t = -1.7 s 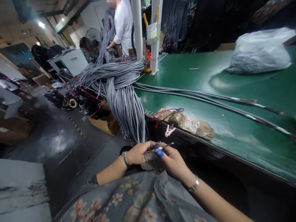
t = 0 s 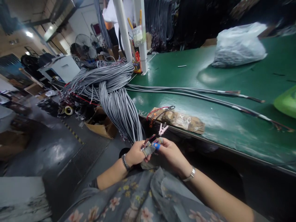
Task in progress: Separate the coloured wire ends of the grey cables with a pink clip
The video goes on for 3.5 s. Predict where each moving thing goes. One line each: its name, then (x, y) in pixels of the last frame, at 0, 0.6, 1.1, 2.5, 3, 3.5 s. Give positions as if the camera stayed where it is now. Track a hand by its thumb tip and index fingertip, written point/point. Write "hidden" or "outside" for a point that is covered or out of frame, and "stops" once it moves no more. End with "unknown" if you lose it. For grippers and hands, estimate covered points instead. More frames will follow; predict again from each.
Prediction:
left hand: (158, 148)/(150, 155) (154, 138)/(151, 145) (157, 146)/(152, 152) (153, 140)/(149, 148) (151, 140)/(148, 148) (155, 145)/(149, 152)
right hand: (152, 143)/(154, 145) (156, 142)/(161, 151) (154, 142)/(153, 142) (153, 142)/(156, 147) (156, 145)/(156, 148) (154, 143)/(155, 139)

